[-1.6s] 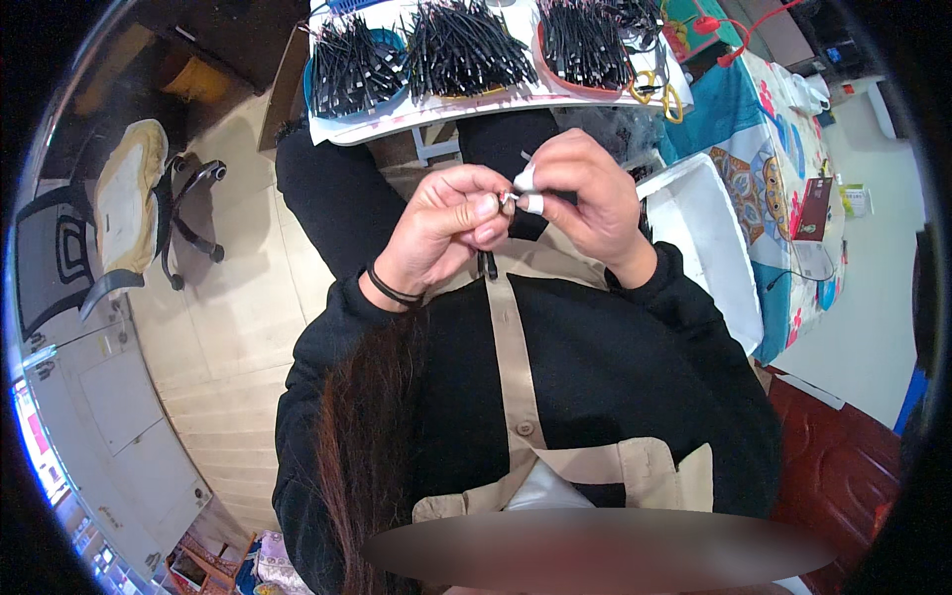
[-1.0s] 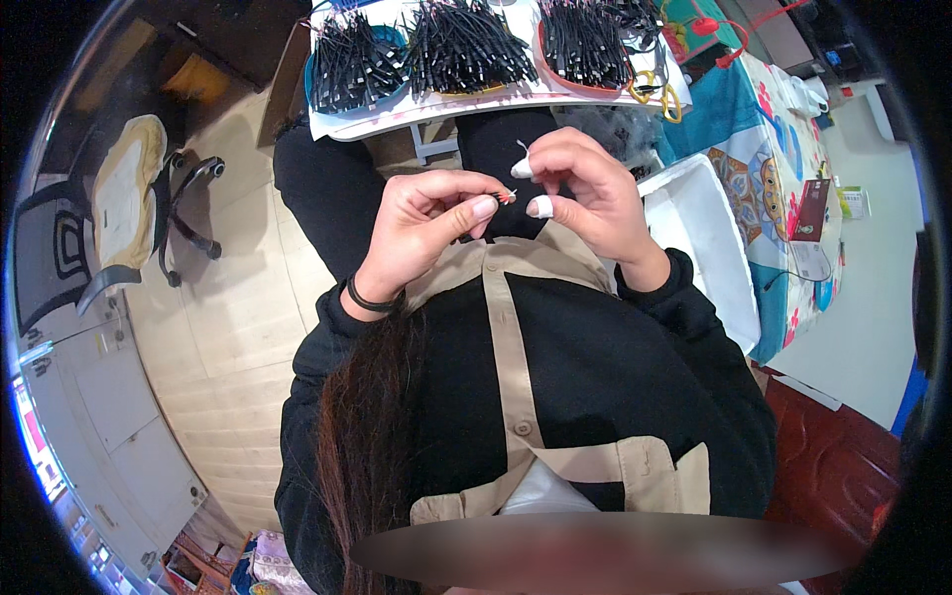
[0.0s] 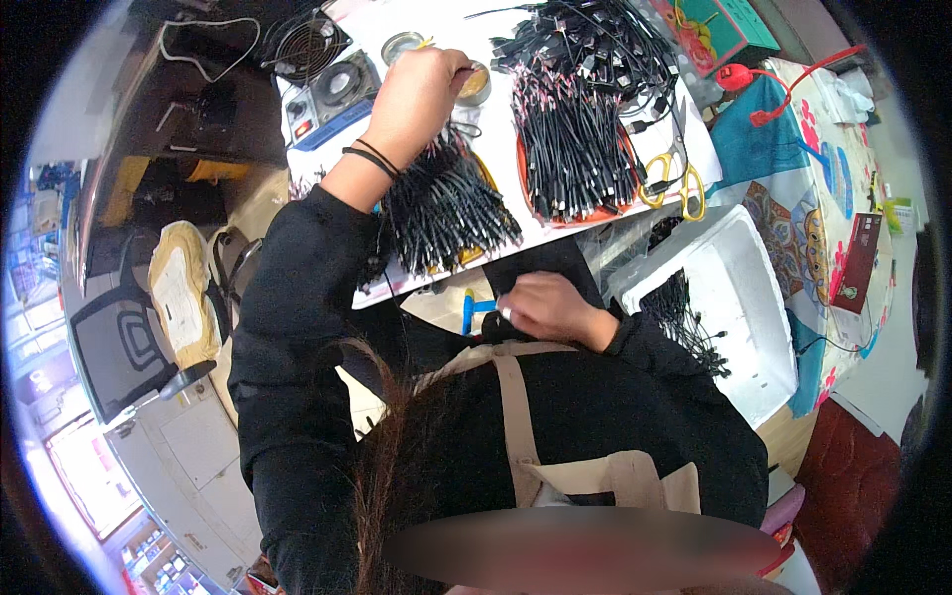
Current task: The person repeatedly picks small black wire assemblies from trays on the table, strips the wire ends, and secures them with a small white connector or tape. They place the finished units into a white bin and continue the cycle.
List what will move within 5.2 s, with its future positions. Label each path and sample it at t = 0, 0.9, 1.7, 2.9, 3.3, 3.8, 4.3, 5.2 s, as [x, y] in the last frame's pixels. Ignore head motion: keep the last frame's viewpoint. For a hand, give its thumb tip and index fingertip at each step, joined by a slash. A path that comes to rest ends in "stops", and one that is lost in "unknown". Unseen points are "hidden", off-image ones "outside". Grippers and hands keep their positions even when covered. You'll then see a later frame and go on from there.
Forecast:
black multi-head cable assembly: [470, 70] [455, 66] [328, 91] [397, 406] [843, 461] [674, 278] [690, 281] hidden
left hand: [468, 73]/[469, 67] [452, 68]/[449, 66] [324, 89]/[321, 84] [392, 481]/[385, 450] [460, 365]/[467, 312] [403, 309]/[410, 293] [435, 308]/[444, 294] [306, 232]/[302, 232]
right hand: [508, 315]/[503, 307] [510, 308]/[512, 302] [504, 308]/[505, 298] [442, 430]/[418, 385] [812, 455]/[802, 429] [670, 295]/[674, 289] [689, 283]/[690, 277] [621, 302]/[627, 305]

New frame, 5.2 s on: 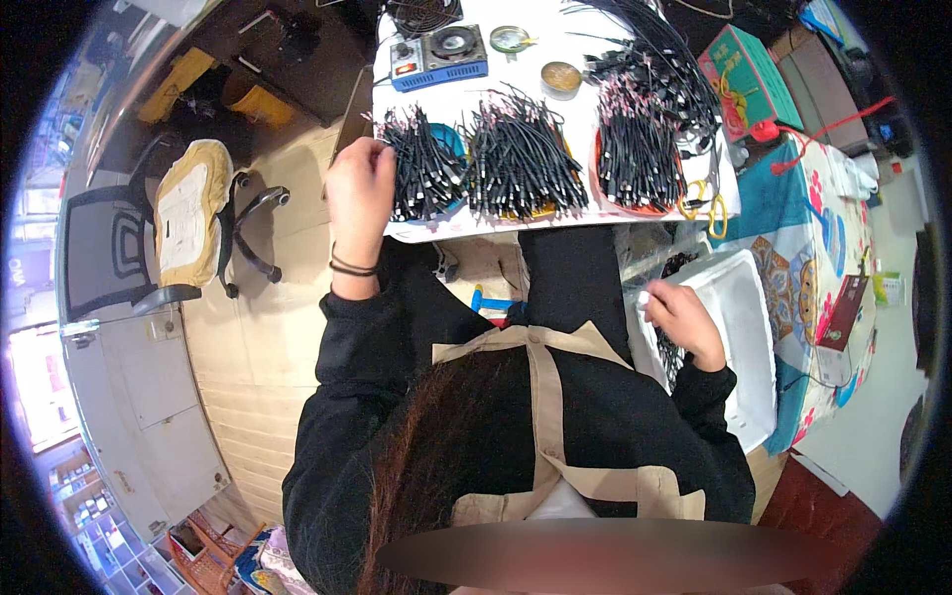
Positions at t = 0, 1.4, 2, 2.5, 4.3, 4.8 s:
black multi-head cable assembly: hidden hidden [450, 200] [467, 233] [504, 267] [516, 243]
left hand: [388, 150]/[382, 151] [436, 170]/[402, 139] [418, 177]/[431, 158] [463, 203]/[473, 205] [507, 240]/[516, 228] [512, 239]/[516, 233]
right hand: [647, 297]/[650, 304] [445, 151]/[461, 150] [460, 228]/[470, 220] [563, 178]/[565, 175] [531, 229]/[531, 217] [525, 235]/[533, 229]

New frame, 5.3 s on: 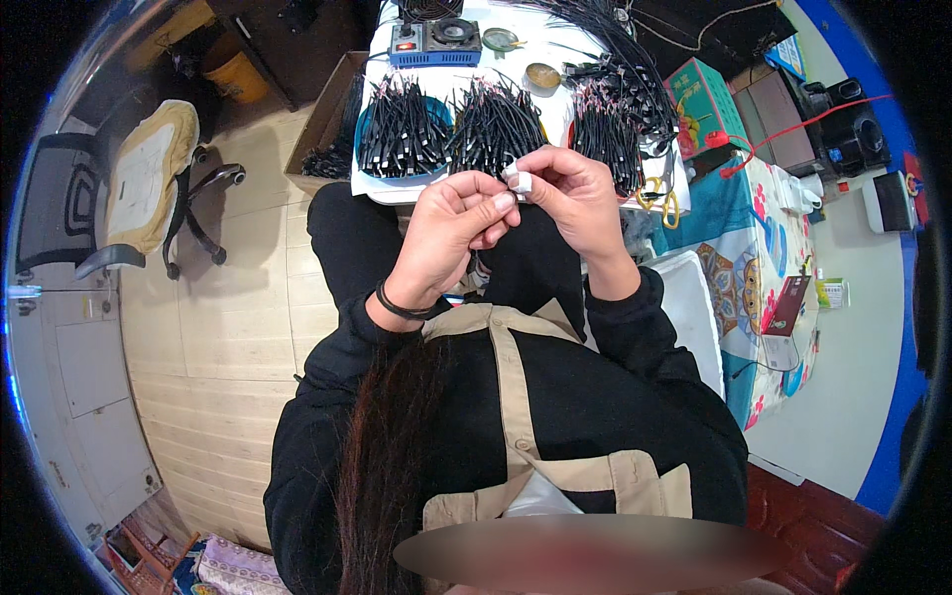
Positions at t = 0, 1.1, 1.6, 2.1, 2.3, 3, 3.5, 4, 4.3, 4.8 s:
black multi-head cable assembly: [509, 196] [511, 199] [515, 196] [539, 206] [530, 223] [531, 206] [534, 209] [542, 227] [531, 204] [521, 189]
left hand: [506, 195]/[507, 196] [506, 200]/[515, 196] [510, 197]/[518, 196] [537, 171]/[545, 165] [535, 184]/[543, 178] [528, 209]/[526, 195] [532, 215]/[540, 206] [537, 229]/[549, 227] [530, 208]/[538, 213] [522, 178]/[539, 177]
right hand: [516, 180]/[512, 171] [601, 155]/[588, 151] [634, 145]/[640, 151] [559, 207]/[549, 205] [541, 216]/[536, 209] [551, 219]/[557, 210] [556, 214]/[553, 194] [562, 214]/[548, 202] [610, 135]/[613, 122] [678, 119]/[686, 120]

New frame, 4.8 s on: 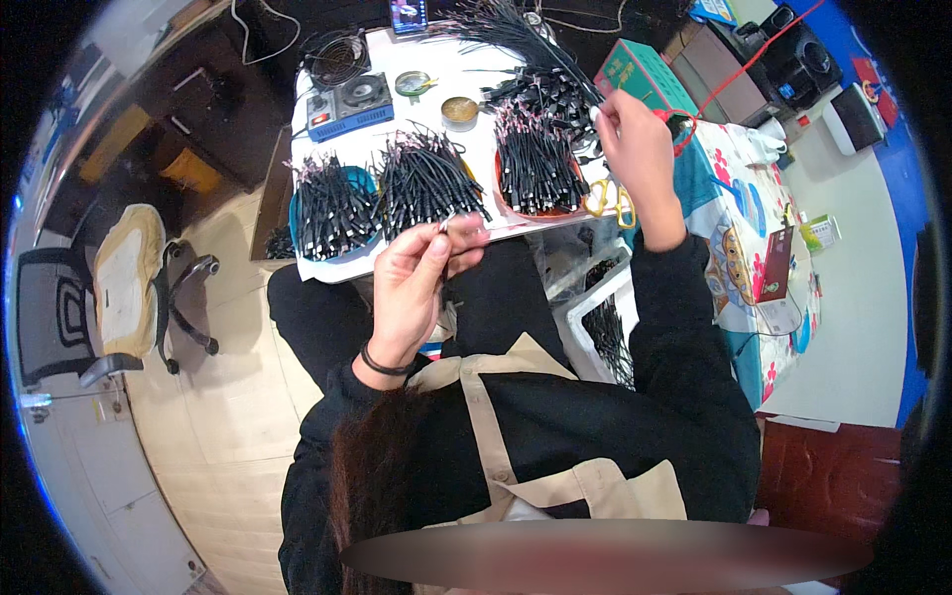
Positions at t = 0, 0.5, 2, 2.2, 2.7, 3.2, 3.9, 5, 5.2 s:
black multi-head cable assembly: [443, 245] [395, 322] [459, 302] [465, 315] [463, 310] [460, 302] [455, 327] [459, 315] [464, 318]
left hand: [441, 235]/[459, 228] [373, 281]/[392, 268] [453, 308]/[469, 303] [459, 322]/[473, 315] [458, 315]/[475, 311] [458, 309]/[470, 310] [445, 332]/[455, 339] [457, 323]/[464, 322] [460, 333]/[458, 326]
right hand: [601, 114]/[610, 113] [432, 336]/[427, 314] [477, 288]/[454, 265] [475, 297]/[452, 282] [469, 294]/[448, 260] [463, 293]/[475, 289] [481, 322]/[465, 307] [485, 305]/[478, 297] [473, 313]/[471, 321]

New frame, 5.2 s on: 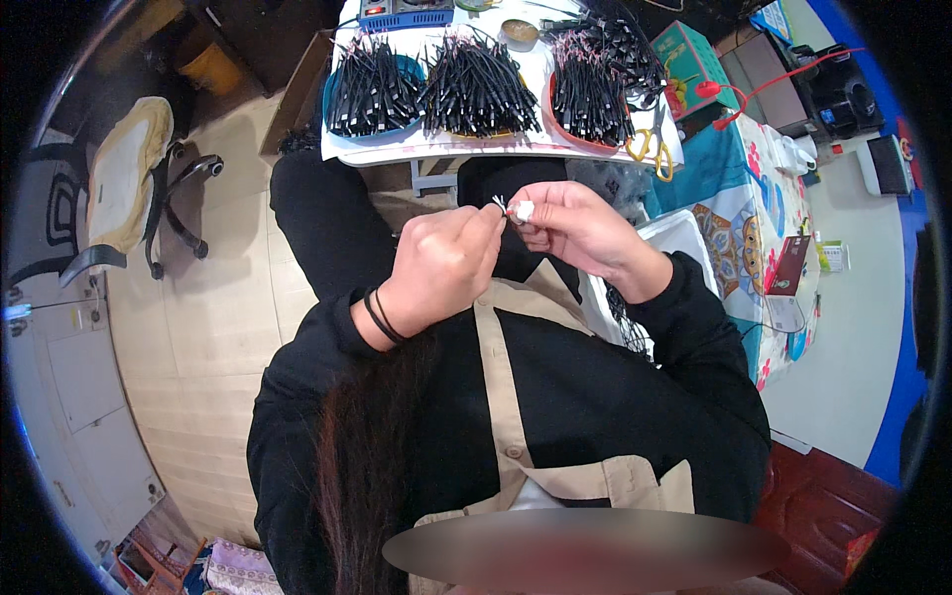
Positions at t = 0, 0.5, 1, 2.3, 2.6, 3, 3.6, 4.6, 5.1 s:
black multi-head cable assembly: [504, 213] [495, 216] [471, 208] [501, 226] [490, 229] [503, 238] [505, 210] [530, 19] [518, 32]
left hand: [497, 228]/[496, 220] [500, 220]/[502, 224] [461, 206]/[478, 213] [480, 233]/[493, 218] [485, 232]/[494, 226] [493, 240]/[504, 233] [489, 204]/[509, 204] [534, 21]/[526, 18] [511, 33]/[508, 34]
right hand: [516, 208]/[510, 218] [524, 217]/[522, 198] [511, 219]/[499, 177] [509, 221]/[507, 231] [520, 228]/[516, 211] [524, 245]/[520, 234] [522, 206]/[522, 190] [552, 125]/[541, 112] [540, 149]/[526, 135]

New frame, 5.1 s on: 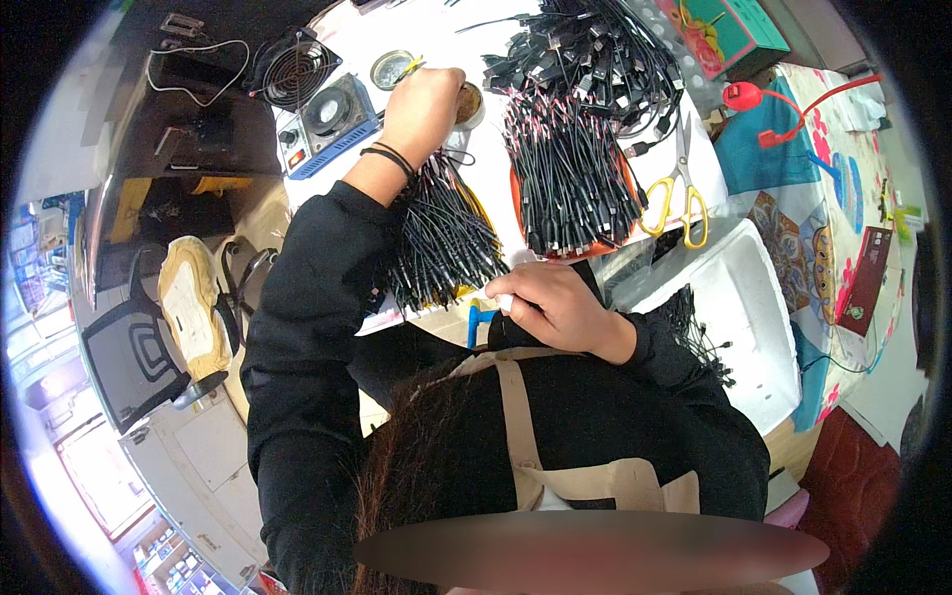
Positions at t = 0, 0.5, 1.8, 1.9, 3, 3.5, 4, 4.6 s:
black multi-head cable assembly: [461, 86] [421, 87] [320, 108] [313, 112] [714, 322] hidden hidden hidden
short black cable: hidden hidden hidden hidden hidden hidden [361, 203] [327, 242]
left hand: [453, 94]/[452, 94] [423, 86]/[414, 81] [316, 111]/[313, 107] [309, 116]/[306, 112] outside outside outside [278, 566]/[258, 572]
right hand: [510, 304]/[492, 290] [514, 306]/[497, 294] [510, 318]/[496, 307] [509, 322]/[495, 310] [714, 343]/[715, 343] [626, 318]/[627, 305] [362, 200]/[386, 200] [314, 237]/[324, 232]

